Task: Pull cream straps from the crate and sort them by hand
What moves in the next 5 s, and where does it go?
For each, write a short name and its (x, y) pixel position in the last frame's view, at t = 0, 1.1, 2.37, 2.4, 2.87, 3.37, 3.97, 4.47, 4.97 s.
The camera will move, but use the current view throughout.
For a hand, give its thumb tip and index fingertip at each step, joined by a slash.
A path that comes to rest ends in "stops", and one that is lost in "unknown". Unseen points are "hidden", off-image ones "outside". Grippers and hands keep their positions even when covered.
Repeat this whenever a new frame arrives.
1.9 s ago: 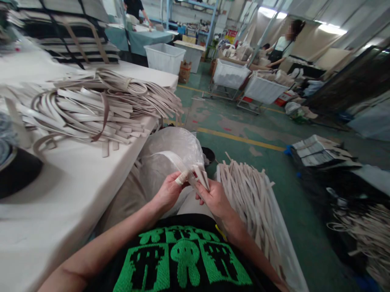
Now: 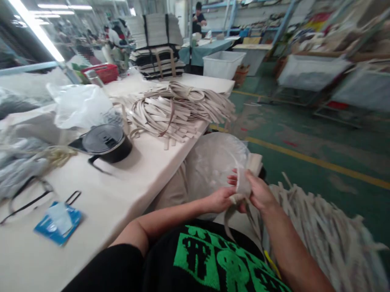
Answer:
bunch of cream straps: (246, 178) (226, 175) (219, 178) (219, 179) (229, 176) (271, 188) (253, 183) (226, 182) (269, 179)
left hand: (247, 195)/(243, 209) (227, 174)/(229, 181) (217, 163)/(216, 163) (218, 166)/(218, 166) (217, 127)/(219, 130) unknown
right hand: (241, 166)/(234, 178) (221, 179)/(218, 187) (216, 184)/(214, 190) (216, 184)/(214, 189) (225, 184)/(215, 185) (258, 184)/(248, 177) (251, 187)/(247, 195) (219, 188)/(223, 199) (253, 175)/(249, 174)

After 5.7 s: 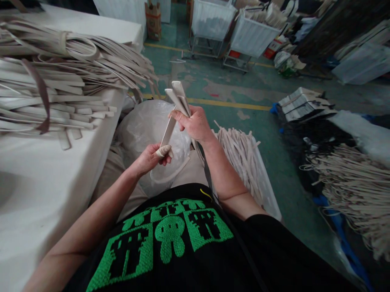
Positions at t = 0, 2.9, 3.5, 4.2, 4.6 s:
bunch of cream straps: (180, 104) (232, 198) (244, 171) (210, 150) (175, 145)
left hand: (173, 145)/(170, 157) (168, 159)/(169, 157) (172, 164)/(171, 162) (184, 172)/(181, 165) (194, 176)/(193, 175)
right hand: (168, 107)/(170, 116) (240, 186)/(239, 189) (240, 164)/(235, 165) (202, 152)/(195, 154) (168, 149)/(161, 151)

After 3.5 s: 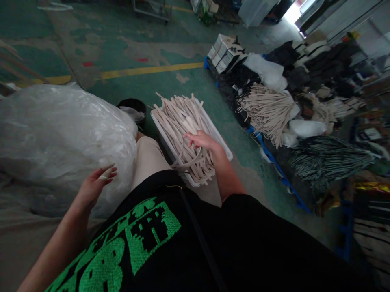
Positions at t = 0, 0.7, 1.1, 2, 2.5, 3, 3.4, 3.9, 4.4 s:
bunch of cream straps: (194, 138) (152, 133) (94, 148) (115, 155) (118, 152) (102, 151) (125, 153) (128, 151) (122, 148)
left hand: (115, 169)/(116, 165) (133, 170)/(130, 162) (142, 171)/(146, 167) (91, 165)/(95, 163) (45, 159)/(53, 161) (73, 175)/(77, 172) (113, 162)/(103, 155) (98, 158)/(96, 162) unknown
right hand: (188, 133)/(184, 136) (142, 139)/(136, 144) (82, 161)/(73, 168) (107, 157)/(117, 165) (111, 155)/(115, 161) (95, 153)/(98, 162) (118, 154)/(118, 160) (122, 151)/(120, 155) (117, 148)/(114, 153)

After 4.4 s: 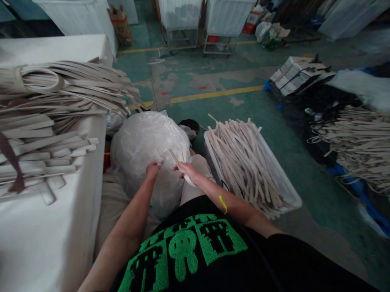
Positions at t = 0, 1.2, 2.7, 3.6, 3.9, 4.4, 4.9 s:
bunch of cream straps: (181, 164) (147, 157) (175, 130) (170, 180) (173, 181) (174, 181) (178, 170)
right hand: (177, 163)/(174, 167) (142, 164)/(143, 169) (167, 136)/(169, 142) (173, 186)/(177, 193) (175, 187)/(177, 192) (176, 185)/(180, 191) (176, 174)/(181, 181)

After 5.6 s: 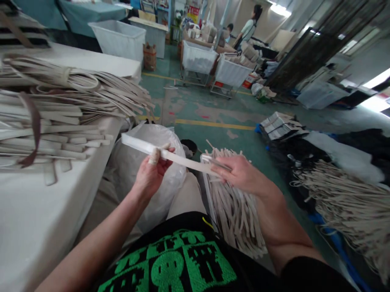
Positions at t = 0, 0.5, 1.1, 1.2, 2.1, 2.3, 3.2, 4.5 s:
bunch of cream straps: (206, 166) (194, 192) (192, 188) (193, 194) (183, 183) (182, 187) (182, 179) (244, 159)
left hand: (157, 143)/(167, 145) (172, 179)/(180, 180) (180, 187)/(184, 196) (172, 180)/(178, 183) (172, 181)/(180, 188) (180, 190)/(184, 198) (160, 166)/(165, 165) (164, 184)/(164, 180)
right hand: (211, 168)/(217, 177) (188, 196)/(193, 207) (186, 197)/(189, 208) (185, 200)/(188, 211) (183, 181)/(175, 175) (174, 186)/(166, 178) (176, 185)/(177, 192) (241, 150)/(230, 156)

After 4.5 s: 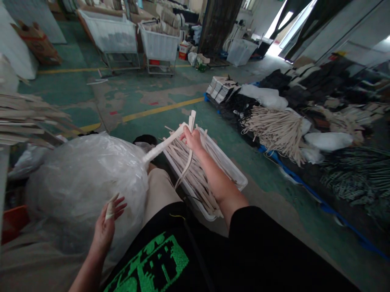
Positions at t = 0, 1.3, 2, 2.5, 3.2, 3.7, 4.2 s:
bunch of cream straps: (190, 134) (225, 148) (211, 173) (201, 191) (133, 187) (134, 186) (142, 180)
left hand: (115, 203)/(120, 195) (142, 217)/(145, 212) (139, 222)/(143, 219) (141, 215)/(144, 209) (143, 204)/(148, 206) (132, 198)/(131, 204) (88, 206)/(89, 213)
right hand: (183, 127)/(178, 136) (229, 137)/(225, 137) unknown

